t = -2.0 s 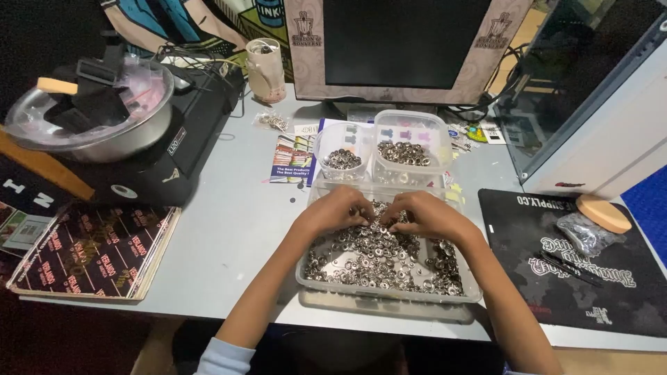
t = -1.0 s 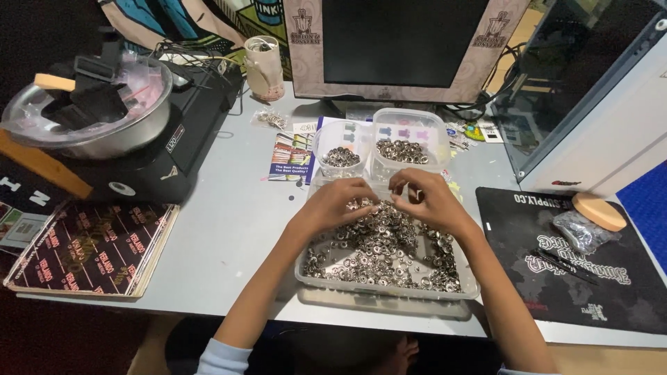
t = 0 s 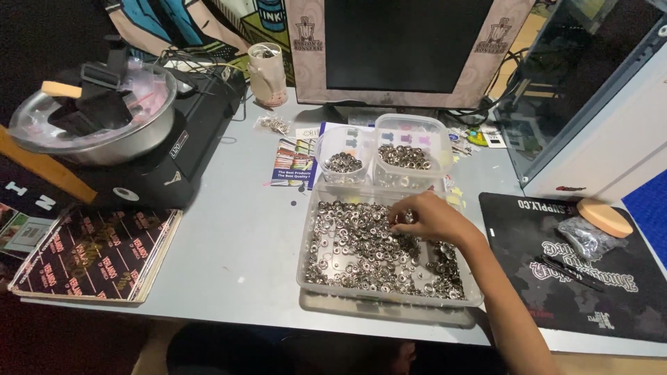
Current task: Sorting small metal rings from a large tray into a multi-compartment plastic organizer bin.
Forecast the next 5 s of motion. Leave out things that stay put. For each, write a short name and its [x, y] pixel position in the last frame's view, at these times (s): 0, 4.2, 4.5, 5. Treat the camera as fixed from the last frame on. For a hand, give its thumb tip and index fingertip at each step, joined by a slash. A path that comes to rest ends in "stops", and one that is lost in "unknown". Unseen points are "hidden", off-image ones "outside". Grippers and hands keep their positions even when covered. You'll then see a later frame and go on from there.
right hand: [391, 232]/[385, 220] [397, 220]/[390, 215] [393, 215]/[394, 210] [399, 209]/[399, 202]

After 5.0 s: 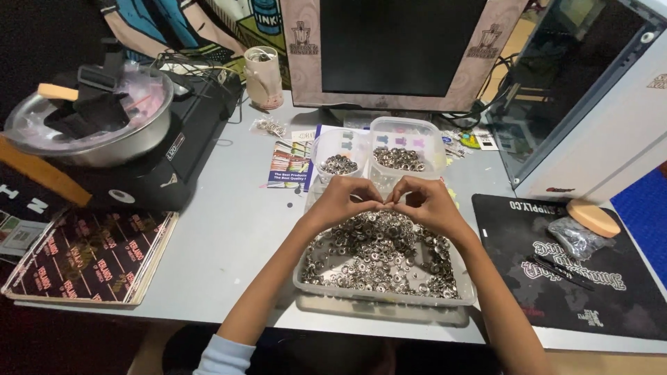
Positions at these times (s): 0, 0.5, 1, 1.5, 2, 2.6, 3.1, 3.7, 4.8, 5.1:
small metal ring: hidden hidden hidden hidden hidden hidden [395, 215] [378, 210] hidden hidden
left hand: [380, 206]/[381, 198] [344, 160]/[343, 147] [366, 186]/[372, 182] [370, 200]/[377, 196] [380, 218]/[385, 206] [340, 158]/[344, 146] [367, 194]/[376, 188] [376, 215]/[379, 205] [345, 160]/[342, 153] [352, 168]/[352, 162]
right hand: [394, 208]/[393, 201] [390, 222]/[386, 217] [388, 234]/[379, 220] [387, 223]/[380, 217] [383, 213]/[381, 213] [382, 248]/[374, 235] [396, 219]/[393, 215] [386, 214]/[377, 208] [371, 232]/[364, 227] [353, 227]/[350, 221]

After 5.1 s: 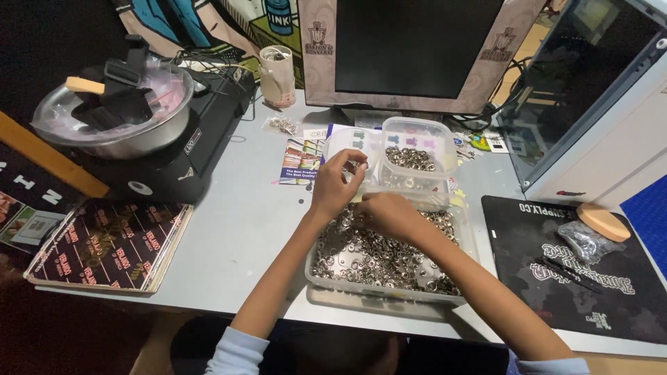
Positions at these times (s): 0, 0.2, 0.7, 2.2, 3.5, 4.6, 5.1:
left hand: [364, 167]/[365, 160] [368, 172]/[369, 167] [372, 191]/[375, 186] [365, 217]/[368, 215] [377, 189]/[385, 172] [358, 224]/[357, 219] [375, 200]/[379, 191]
right hand: [363, 224]/[360, 219] [371, 225]/[369, 222] [388, 200]/[383, 193] [383, 215]/[379, 209] [388, 189]/[382, 178] [387, 214]/[380, 203] [374, 236]/[370, 232]

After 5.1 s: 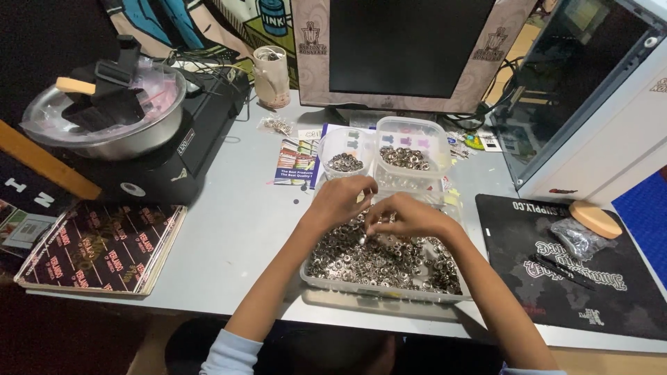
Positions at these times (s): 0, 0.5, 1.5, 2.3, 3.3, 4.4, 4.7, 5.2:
small metal ring: [364, 239] [377, 186] hidden hidden hidden hidden hidden hidden
left hand: [370, 200]/[374, 191] [375, 198]/[382, 176] [363, 179]/[371, 171] [374, 193]/[380, 180] [340, 170]/[357, 152] [372, 188]/[376, 179] [378, 192]/[379, 182] [344, 167]/[355, 158]
right hand: [369, 235]/[365, 231] [380, 189]/[378, 184] [382, 233]/[377, 229] [384, 193]/[382, 190] [388, 198]/[384, 194] [387, 202]/[382, 188] [388, 195]/[387, 180] [390, 232]/[391, 228]

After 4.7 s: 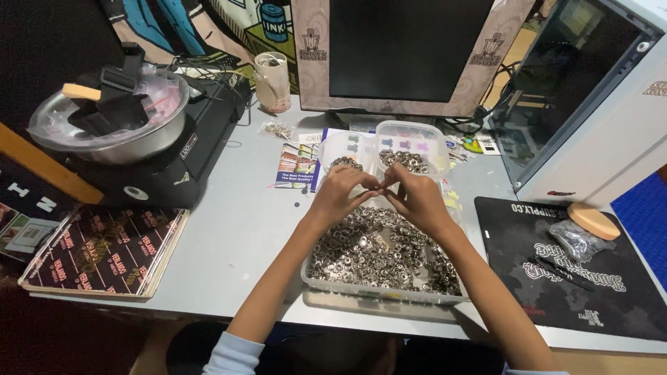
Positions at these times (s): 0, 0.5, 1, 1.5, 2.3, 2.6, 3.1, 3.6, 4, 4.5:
left hand: [378, 194]/[379, 184] [345, 170]/[355, 161] [356, 176]/[365, 174] [375, 194]/[382, 178] [374, 194]/[376, 186] [364, 178]/[367, 173] [358, 170]/[364, 161] [369, 183]/[375, 177] [372, 190]/[381, 178] [368, 180]/[368, 174]
right hand: [388, 197]/[387, 183] [390, 234]/[390, 230] [390, 238]/[387, 235] [383, 201]/[386, 182] [386, 194]/[387, 180] [386, 210]/[382, 204] [383, 232]/[375, 230] [381, 225]/[375, 222] [382, 190]/[381, 185] [379, 194]/[377, 188]

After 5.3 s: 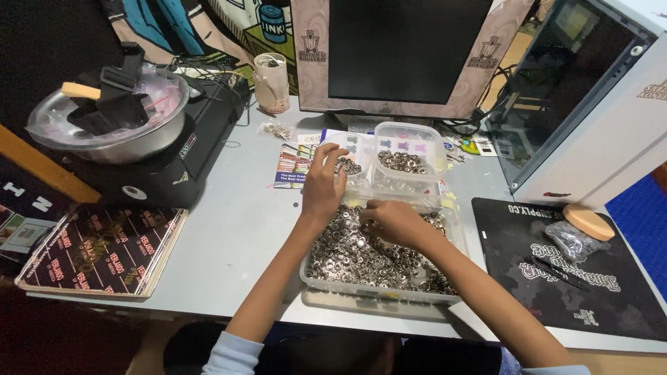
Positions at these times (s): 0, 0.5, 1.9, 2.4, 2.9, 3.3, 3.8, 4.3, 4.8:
left hand: [342, 169]/[347, 153] [355, 177]/[361, 174] [355, 178]/[361, 178] stops
right hand: [372, 228]/[361, 225] [398, 175]/[401, 169] [410, 222]/[398, 219] [363, 219]/[365, 217] [368, 213]/[364, 210] [364, 219]/[363, 217] [358, 220]/[360, 212] [358, 224]/[361, 217] [375, 211]/[371, 206]

